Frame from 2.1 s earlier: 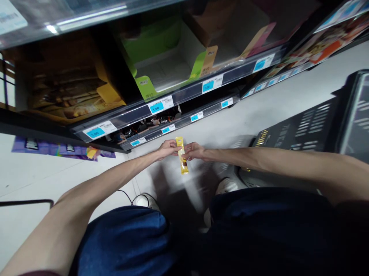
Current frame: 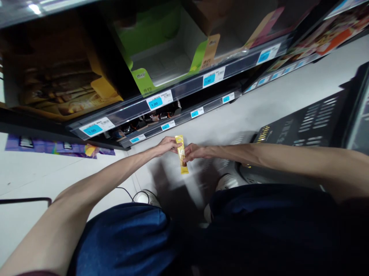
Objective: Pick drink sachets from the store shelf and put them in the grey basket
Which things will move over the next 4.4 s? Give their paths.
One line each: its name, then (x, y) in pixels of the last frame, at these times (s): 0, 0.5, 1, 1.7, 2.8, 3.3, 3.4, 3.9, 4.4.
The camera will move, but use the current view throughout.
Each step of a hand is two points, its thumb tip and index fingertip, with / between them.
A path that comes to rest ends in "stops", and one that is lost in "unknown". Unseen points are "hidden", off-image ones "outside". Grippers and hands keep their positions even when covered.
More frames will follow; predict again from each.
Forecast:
yellow drink sachet: (182, 154) (182, 152) (181, 152) (176, 150) (182, 143) (181, 145) stops
left hand: (185, 145)/(182, 145) (184, 143)/(182, 145) (183, 139)/(181, 141) (179, 140)/(179, 135) (183, 147)/(182, 142) (181, 148)/(180, 144) (180, 148)/(180, 146) (180, 146)/(181, 145) (184, 142)/(182, 143)
right hand: (184, 163)/(183, 161) (185, 161)/(182, 159) (184, 158)/(181, 157) (181, 155)/(178, 155) (179, 150)/(185, 150) (178, 149)/(183, 151) (178, 145)/(184, 149) (178, 143)/(181, 147) (178, 146)/(182, 147)

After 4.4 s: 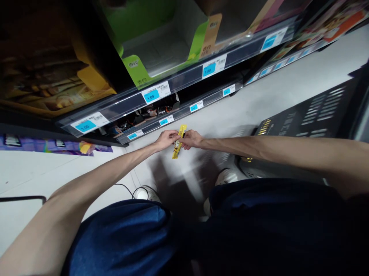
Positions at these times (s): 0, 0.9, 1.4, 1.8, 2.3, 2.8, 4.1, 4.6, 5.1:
left hand: (183, 137)/(181, 138) (177, 140)/(175, 142) (176, 139)/(176, 139) (176, 140)/(176, 139) (176, 136)/(173, 142) (176, 137)/(173, 143) (179, 138)/(178, 141) stops
right hand: (177, 142)/(181, 143) (183, 134)/(181, 136) (177, 140)/(176, 140) (177, 141)/(177, 140) (177, 142)/(177, 142) (177, 144)/(178, 143) (175, 145)/(177, 147) (178, 141)/(178, 143) (178, 142)/(178, 144)

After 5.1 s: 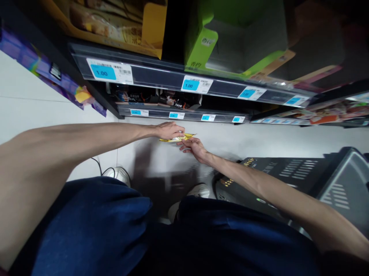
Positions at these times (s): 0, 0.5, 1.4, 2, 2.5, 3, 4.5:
yellow drink sachet: (178, 138) (181, 137) (177, 137) (177, 137) (182, 136) (182, 134) (182, 130)
left hand: (184, 136)/(182, 137) (185, 134)/(183, 135) (182, 135)/(179, 136) (183, 133)/(179, 136) (188, 130)/(183, 140) (190, 135)/(182, 138) (189, 129)/(183, 134)
right hand: (182, 140)/(180, 142) (183, 139)/(182, 140) (186, 138)/(179, 143) (187, 136)/(181, 141) (190, 132)/(184, 138) (185, 130)/(183, 134) (185, 127)/(184, 133)

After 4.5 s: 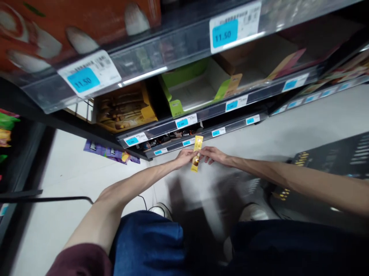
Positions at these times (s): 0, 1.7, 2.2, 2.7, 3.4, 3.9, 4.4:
yellow drink sachet: (197, 153) (188, 170) (106, 139) hidden hidden hidden hidden
left hand: (200, 151)/(200, 157) (196, 159)/(198, 157) (205, 165)/(201, 171) (205, 169)/(201, 173) (204, 177)/(199, 183) (202, 177)/(200, 178) (204, 184)/(202, 185)
right hand: (197, 150)/(200, 155) (193, 168)/(191, 173) (115, 138)/(103, 140) (119, 115)/(119, 115) (150, 161)/(141, 151) (228, 155)/(212, 152) outside

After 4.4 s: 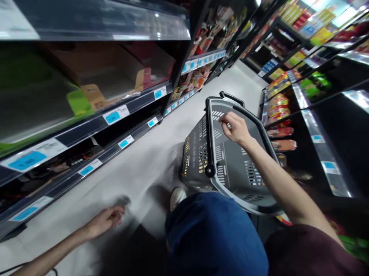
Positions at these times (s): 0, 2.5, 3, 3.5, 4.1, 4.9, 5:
bunch of black and blue drink sachets: hidden (214, 174) (223, 155) (241, 117) (110, 206) (101, 188) (100, 188)
left hand: (123, 216)/(125, 216) (131, 213)/(132, 217) (131, 214)/(132, 216) (135, 206)/(139, 205) (102, 187)/(114, 185) (114, 198)/(115, 190) (115, 198)/(116, 191)

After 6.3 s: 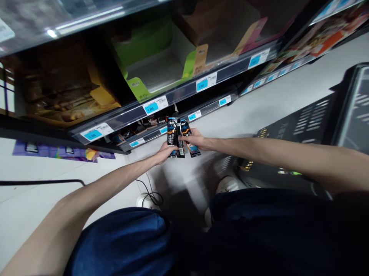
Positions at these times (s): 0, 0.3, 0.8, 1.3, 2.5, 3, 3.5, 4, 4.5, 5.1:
right hand: (178, 139)/(182, 137) (175, 136)/(179, 137) (177, 137)/(182, 136) (178, 129)/(182, 134) (181, 124)/(181, 130) stops

